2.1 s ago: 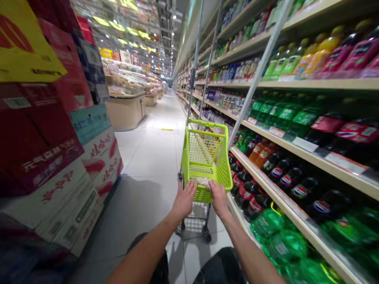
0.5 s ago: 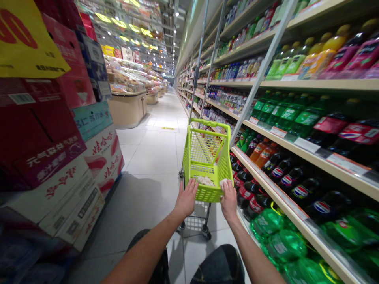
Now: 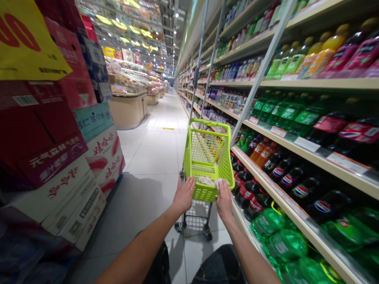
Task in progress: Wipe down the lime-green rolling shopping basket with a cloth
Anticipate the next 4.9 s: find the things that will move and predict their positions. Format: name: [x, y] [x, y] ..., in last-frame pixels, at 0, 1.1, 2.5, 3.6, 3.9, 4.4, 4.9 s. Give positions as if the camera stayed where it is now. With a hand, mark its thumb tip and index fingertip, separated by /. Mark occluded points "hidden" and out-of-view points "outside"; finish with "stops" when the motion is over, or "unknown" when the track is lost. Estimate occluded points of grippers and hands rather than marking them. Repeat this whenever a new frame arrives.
lime-green rolling shopping basket: [208, 161] [209, 160] [192, 160] [189, 160] [188, 161] [185, 164] [179, 164]
small white cloth: [219, 184] [219, 184] [211, 192] [208, 188] [210, 190] [223, 184] [216, 177]
left hand: [190, 195]/[195, 181] [194, 190]/[198, 180] [193, 187]/[199, 175] [185, 183]/[191, 168] [187, 186]/[192, 171] [192, 186]/[198, 170] [194, 190]/[200, 174]
right hand: [219, 194]/[216, 181] [222, 193]/[220, 181] [215, 210]/[208, 199] [212, 204]/[209, 190] [215, 201]/[212, 188] [219, 198]/[218, 184] [218, 189]/[214, 176]

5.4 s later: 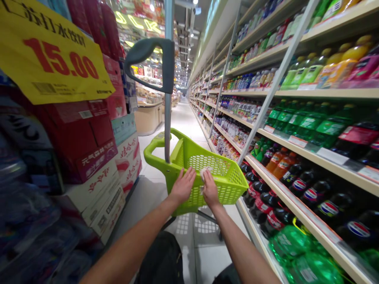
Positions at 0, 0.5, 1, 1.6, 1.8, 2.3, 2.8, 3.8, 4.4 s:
lime-green rolling shopping basket: [195, 171] [193, 173] [192, 171] [197, 172] [200, 172] [205, 172] [210, 174] [203, 171] [205, 171]
small white cloth: [204, 173] [174, 159] [196, 167] [243, 187] [242, 189] [252, 211] [246, 217] [232, 196] [219, 183]
left hand: [190, 188]/[196, 174] [159, 176]/[161, 159] [181, 178]/[187, 165] [187, 174]/[190, 166] [194, 173]/[193, 164] [198, 176]/[200, 166] [200, 186]/[207, 173] [196, 178]/[202, 168] [192, 190]/[200, 180]
right hand: [208, 185]/[204, 172] [175, 176]/[169, 161] [199, 180]/[192, 169] [242, 199]/[238, 185] [239, 203]/[236, 188] [253, 227]/[246, 212] [250, 222]/[244, 209] [234, 208]/[228, 195] [221, 195]/[215, 182]

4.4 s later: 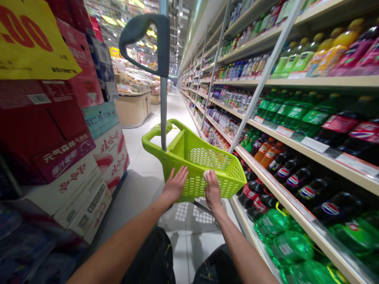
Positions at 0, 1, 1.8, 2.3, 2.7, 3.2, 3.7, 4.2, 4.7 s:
small white cloth: [208, 175] [181, 167] [166, 164] [175, 170] [173, 173] [165, 175] [166, 177] [188, 169] [206, 168]
left hand: [180, 184]/[188, 173] [160, 186]/[167, 173] [150, 184]/[155, 169] [178, 171]/[179, 170] [180, 175]/[180, 175] [163, 184]/[166, 182] [151, 179]/[153, 169] [169, 178]/[175, 167] [185, 176]/[191, 163]
right hand: [209, 187]/[204, 175] [184, 177]/[177, 168] [172, 172]/[166, 164] [181, 166]/[181, 159] [181, 176]/[180, 167] [167, 182]/[160, 175] [165, 183]/[159, 181] [188, 181]/[183, 174] [207, 184]/[200, 174]

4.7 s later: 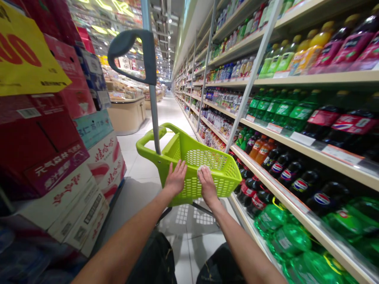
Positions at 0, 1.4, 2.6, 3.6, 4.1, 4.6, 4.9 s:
small white cloth: [203, 170] [210, 171] [224, 175] [237, 177] [236, 176] [214, 172] [224, 174]
left hand: [182, 179]/[187, 166] [189, 182]/[194, 168] [192, 184]/[195, 170] stops
right hand: [204, 185]/[197, 176] [215, 181]/[208, 172] [225, 182]/[218, 173] [237, 183]/[231, 174] [236, 184]/[231, 175] [216, 181]/[210, 172] [223, 183]/[218, 172]

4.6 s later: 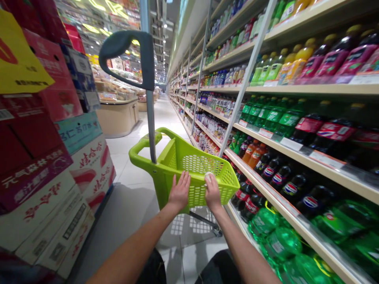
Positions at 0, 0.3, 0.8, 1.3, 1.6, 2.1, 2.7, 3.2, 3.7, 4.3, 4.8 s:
lime-green rolling shopping basket: [184, 172] [184, 172] [185, 171] [185, 172] [186, 172] [186, 173] [187, 173] [187, 174] [190, 175] stops
small white cloth: [208, 177] [218, 179] [208, 175] [206, 175] [206, 175] [199, 174] [186, 172] [181, 169] [167, 180] [161, 174] [165, 166]
left hand: [188, 191]/[191, 176] [187, 191]/[191, 177] [180, 187]/[184, 173] [182, 189]/[186, 174] [181, 189]/[185, 174] [182, 190]/[187, 175] [148, 172]/[148, 156] [150, 177]/[156, 160] [149, 178]/[158, 161] [153, 176]/[159, 161] [149, 179]/[159, 161]
right hand: [210, 187]/[204, 177] [217, 188]/[212, 177] [207, 186]/[202, 175] [207, 186]/[201, 175] [209, 187]/[202, 176] [202, 185]/[195, 174] [190, 182]/[184, 170] [183, 179]/[177, 167] [164, 192]/[156, 186] [159, 188]/[153, 183] [170, 167]/[164, 160]

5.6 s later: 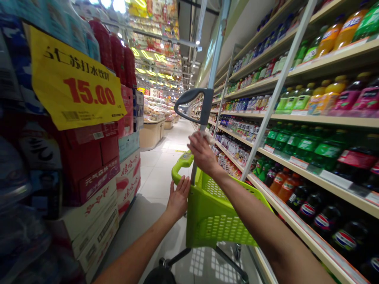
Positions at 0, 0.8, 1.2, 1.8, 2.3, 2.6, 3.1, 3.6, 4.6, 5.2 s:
small white cloth: [201, 137] [196, 142] [193, 162] [197, 148] [191, 155] [189, 155] [191, 155] [189, 161] [206, 190] [208, 190]
left hand: [182, 196]/[190, 181] [184, 197]/[192, 180] [184, 197]/[191, 181] [185, 197]/[191, 180] [185, 198]/[192, 181] [185, 197]/[192, 180] [186, 197]/[193, 180] [180, 194]/[187, 177] [181, 195]/[184, 176] [187, 195]/[191, 179]
right hand: [193, 152]/[185, 148] [196, 156]/[188, 150] [196, 173]/[187, 169] [198, 157]/[192, 153] [193, 167]/[186, 160] [194, 168]/[186, 156] [197, 165]/[188, 159] [196, 173]/[187, 167] [207, 197]/[204, 187] [210, 196]/[207, 186]

